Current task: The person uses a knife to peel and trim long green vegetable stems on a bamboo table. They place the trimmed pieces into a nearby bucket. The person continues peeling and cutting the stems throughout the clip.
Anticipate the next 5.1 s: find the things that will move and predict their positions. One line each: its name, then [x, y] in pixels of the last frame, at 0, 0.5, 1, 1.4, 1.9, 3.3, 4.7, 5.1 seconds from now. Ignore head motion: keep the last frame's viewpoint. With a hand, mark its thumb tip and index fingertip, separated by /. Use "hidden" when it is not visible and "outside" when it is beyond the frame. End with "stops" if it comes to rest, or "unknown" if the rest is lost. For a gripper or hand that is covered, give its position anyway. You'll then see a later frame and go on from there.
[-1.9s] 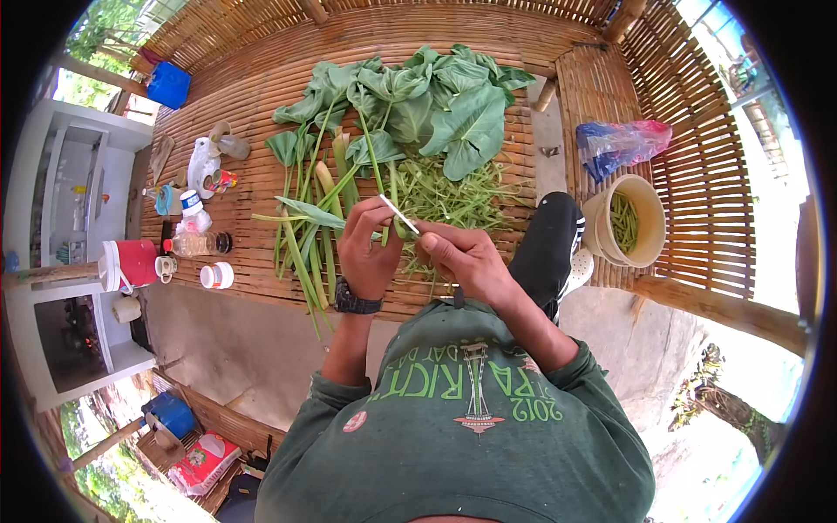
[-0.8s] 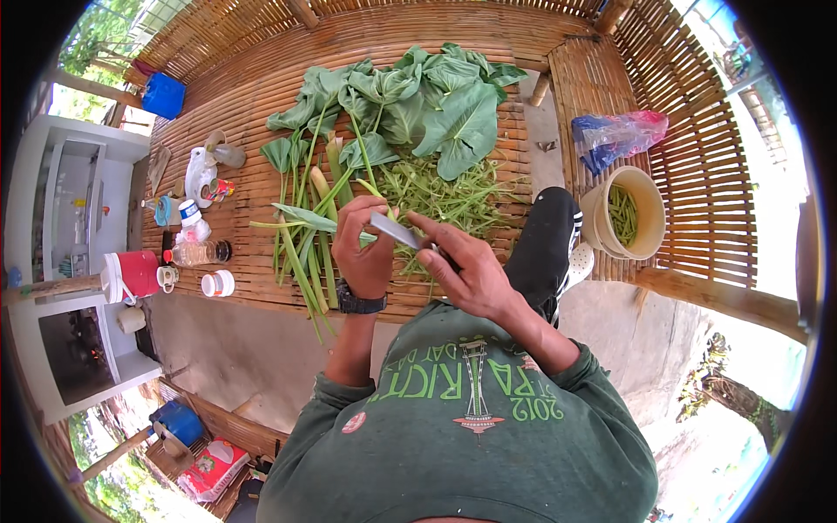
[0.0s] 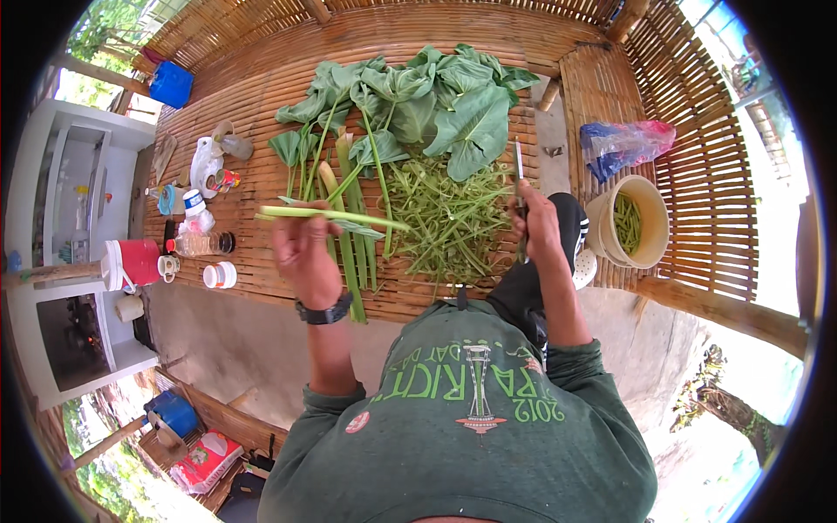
kitchen knife: [519, 173] [436, 213] [397, 247] [450, 188] [505, 184] [393, 252] [385, 248] [380, 244]
slender pale green stem: [333, 214] [369, 209] [389, 220] [379, 211] [326, 198] [389, 201] [381, 193] [383, 193]
left hand: [316, 215]/[302, 203] [378, 213]/[363, 201] [393, 217]/[381, 208] [379, 225]/[364, 214] [321, 210]/[304, 204] [389, 224]/[382, 210] [376, 213]/[360, 206] [380, 219]/[368, 209]
right hand: [524, 181]/[514, 203] [446, 235]/[447, 194] [414, 269]/[403, 220] [461, 205]/[444, 210] [506, 205]/[507, 184] [414, 271]/[398, 227] [403, 264]/[392, 214] [400, 264]/[386, 219]

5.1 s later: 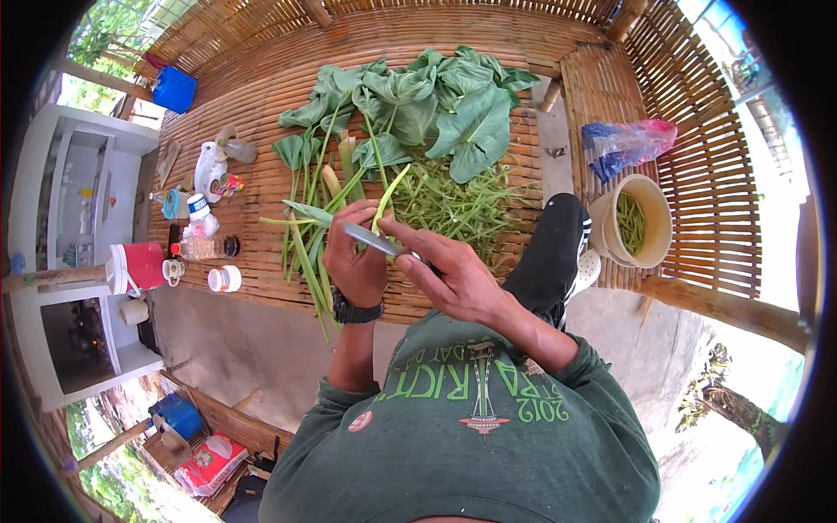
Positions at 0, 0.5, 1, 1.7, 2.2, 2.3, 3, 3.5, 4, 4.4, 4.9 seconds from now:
kitchen knife: [385, 245] [521, 166] [496, 181] [448, 191] [419, 217] [420, 218] [433, 193] [376, 245] [354, 229] [367, 205] [431, 162]
slender pale green stem: [387, 195] [354, 198] [351, 201] [376, 213] [374, 216] [377, 216] [401, 230] [363, 273] [347, 265] [347, 243] [374, 220]
left hand: [385, 221]/[373, 211] [317, 213]/[309, 207] [309, 214]/[309, 211] [357, 212]/[345, 201] [364, 214]/[348, 202] [365, 217]/[354, 206] [380, 264]/[375, 255] [359, 299]/[354, 295] [351, 291]/[344, 286] [357, 274]/[352, 268] [353, 262]/[352, 256]
right hand: [404, 265]/[390, 220] [527, 175]/[515, 189] [497, 195]/[504, 194] [454, 207]/[461, 199] [422, 233]/[433, 225] [423, 234]/[430, 225] [431, 219]/[437, 214] [380, 267]/[383, 256] [351, 246]/[355, 245] [357, 218]/[360, 218] [408, 149]/[406, 152]

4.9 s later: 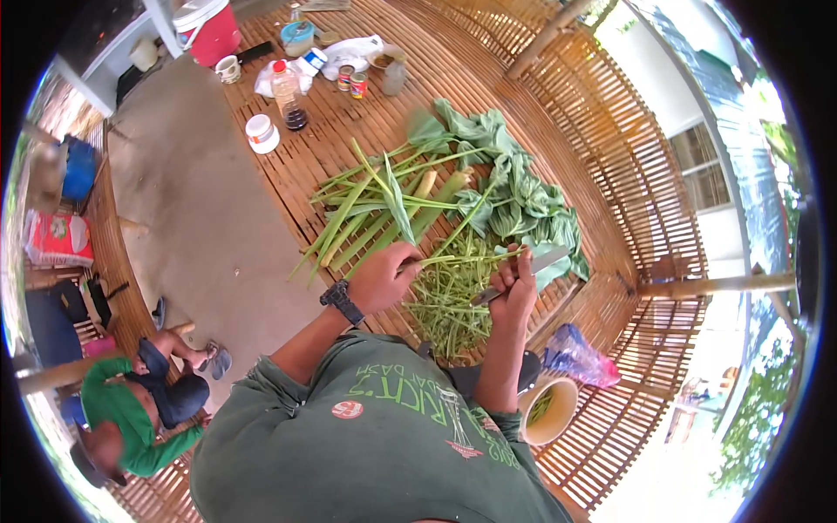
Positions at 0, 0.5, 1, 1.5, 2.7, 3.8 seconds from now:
kitchen knife: [527, 271] [490, 271] [473, 292] [449, 313] [495, 313] [466, 314]
slender pale green stem: [460, 259] [451, 269] [446, 281] [453, 280] [439, 273] [448, 312]
left hand: [418, 267]/[417, 261] [432, 278]/[429, 269] [433, 284]/[435, 284] [442, 282]/[445, 284] [427, 284]/[430, 283] [443, 312]/[442, 306]
right hand: [527, 249]/[520, 247] [473, 272]/[472, 262] [453, 293]/[453, 299] [439, 312]/[443, 319] [477, 314]/[469, 313] [450, 318]/[447, 322]

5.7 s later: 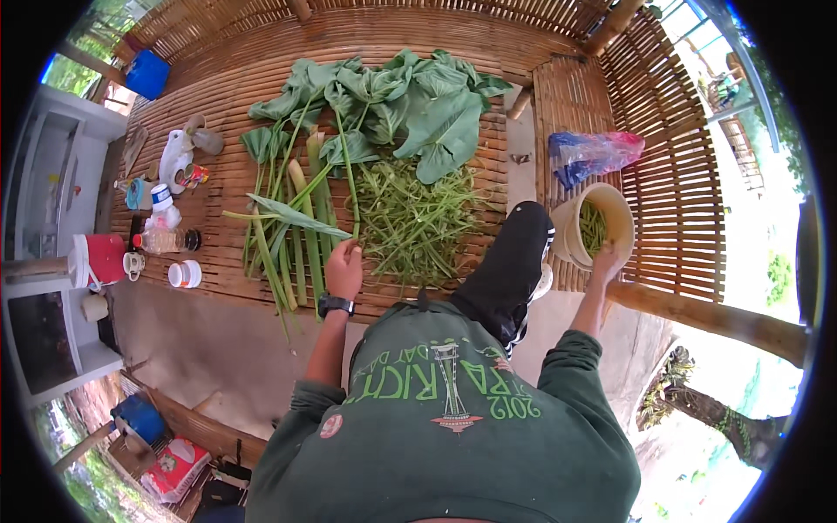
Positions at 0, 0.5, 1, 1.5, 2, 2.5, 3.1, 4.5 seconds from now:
kitchen knife: hidden [542, 224] [521, 208] [417, 211] [369, 207] [405, 204] [376, 211] [447, 202]
taro leaf with long stalk: [344, 141] [343, 137] [347, 141] [375, 141] [379, 138] [347, 158] stops
short thick green stem piece: hidden hidden hidden hidden hidden [370, 214] [363, 223] [345, 209]
left hand: [358, 247]/[358, 240] [364, 220]/[354, 208] [353, 220]/[345, 206] [368, 230]/[364, 211] [366, 223]/[359, 221] [370, 222]/[370, 213] [365, 227]/[363, 209] [333, 214]/[329, 195]
right hand: [605, 240]/[611, 237] [536, 229]/[543, 223] [516, 215]/[522, 205] [418, 229]/[418, 215] [378, 224]/[385, 222] [408, 224]/[403, 216] [395, 229]/[389, 203] [445, 210]/[448, 199]

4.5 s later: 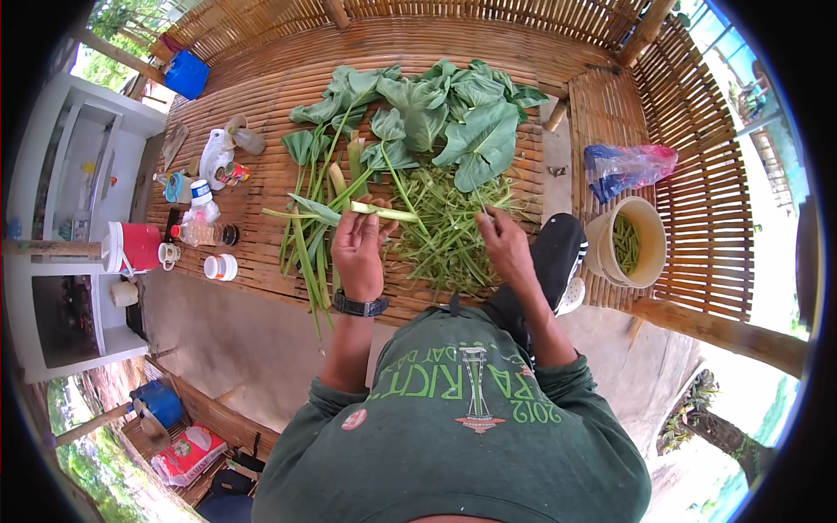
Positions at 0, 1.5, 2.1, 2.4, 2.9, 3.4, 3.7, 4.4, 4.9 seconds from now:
kitchen knife: [483, 209] [492, 209] [421, 227] [384, 261] [380, 255] [429, 207] [386, 267] [389, 258] [487, 164]
short thick green stem piece: [383, 212] [369, 210] [350, 226] [363, 229] [378, 230] [374, 233] [381, 229] [380, 225] [380, 238]
left hand: [371, 215]/[368, 197] [362, 211]/[358, 200] [332, 221]/[344, 212] [344, 222]/[360, 222] [363, 222]/[376, 226] [361, 226]/[375, 224] [364, 219]/[380, 212] [365, 221]/[380, 216] [367, 231]/[381, 231]
right hand: [480, 217]/[483, 207] [479, 224]/[481, 224] [433, 241]/[430, 220] [398, 275]/[385, 240] [397, 268]/[387, 243] [444, 224]/[442, 194] [402, 281]/[391, 241] [406, 271]/[396, 246] [486, 182]/[482, 167]

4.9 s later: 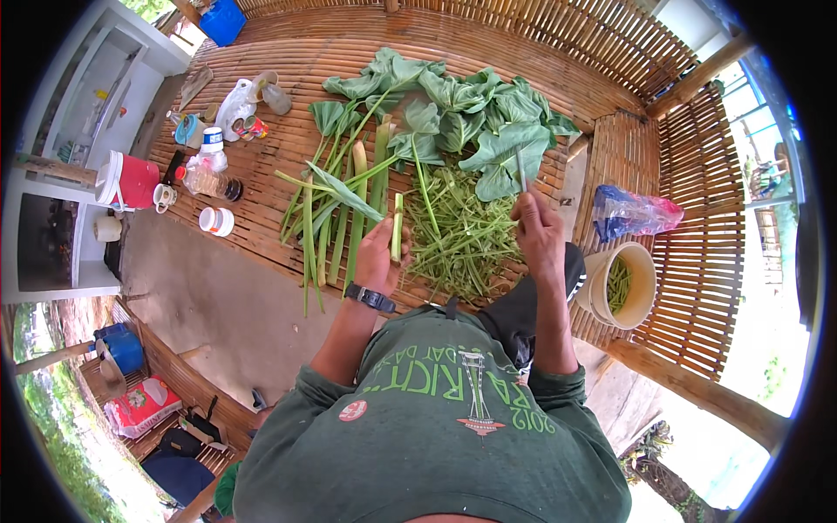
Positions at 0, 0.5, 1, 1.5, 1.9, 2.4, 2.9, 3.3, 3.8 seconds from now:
kitchen knife: [523, 182] [413, 253] [424, 236] [425, 241] [427, 246] [511, 198] [488, 207] [445, 220] [430, 226]
short thick green stem piece: [398, 228] [405, 217] [411, 217] [411, 220] [418, 213] [428, 229] [430, 231] [419, 213] [428, 215]
left hand: [387, 217]/[400, 221] [392, 206]/[404, 210] [400, 208]/[410, 212] [398, 214]/[410, 213] [407, 212]/[417, 207] [414, 228]/[428, 214] [422, 232]/[429, 208] [429, 224]/[424, 200] [428, 226]/[426, 203]
right hand: [520, 199]/[516, 183] [425, 272]/[426, 231] [440, 248]/[435, 225] [492, 219]/[500, 192] [443, 267]/[442, 225] [515, 212]/[501, 214] [499, 224]/[501, 198] [455, 241]/[457, 205] [439, 252]/[442, 209]

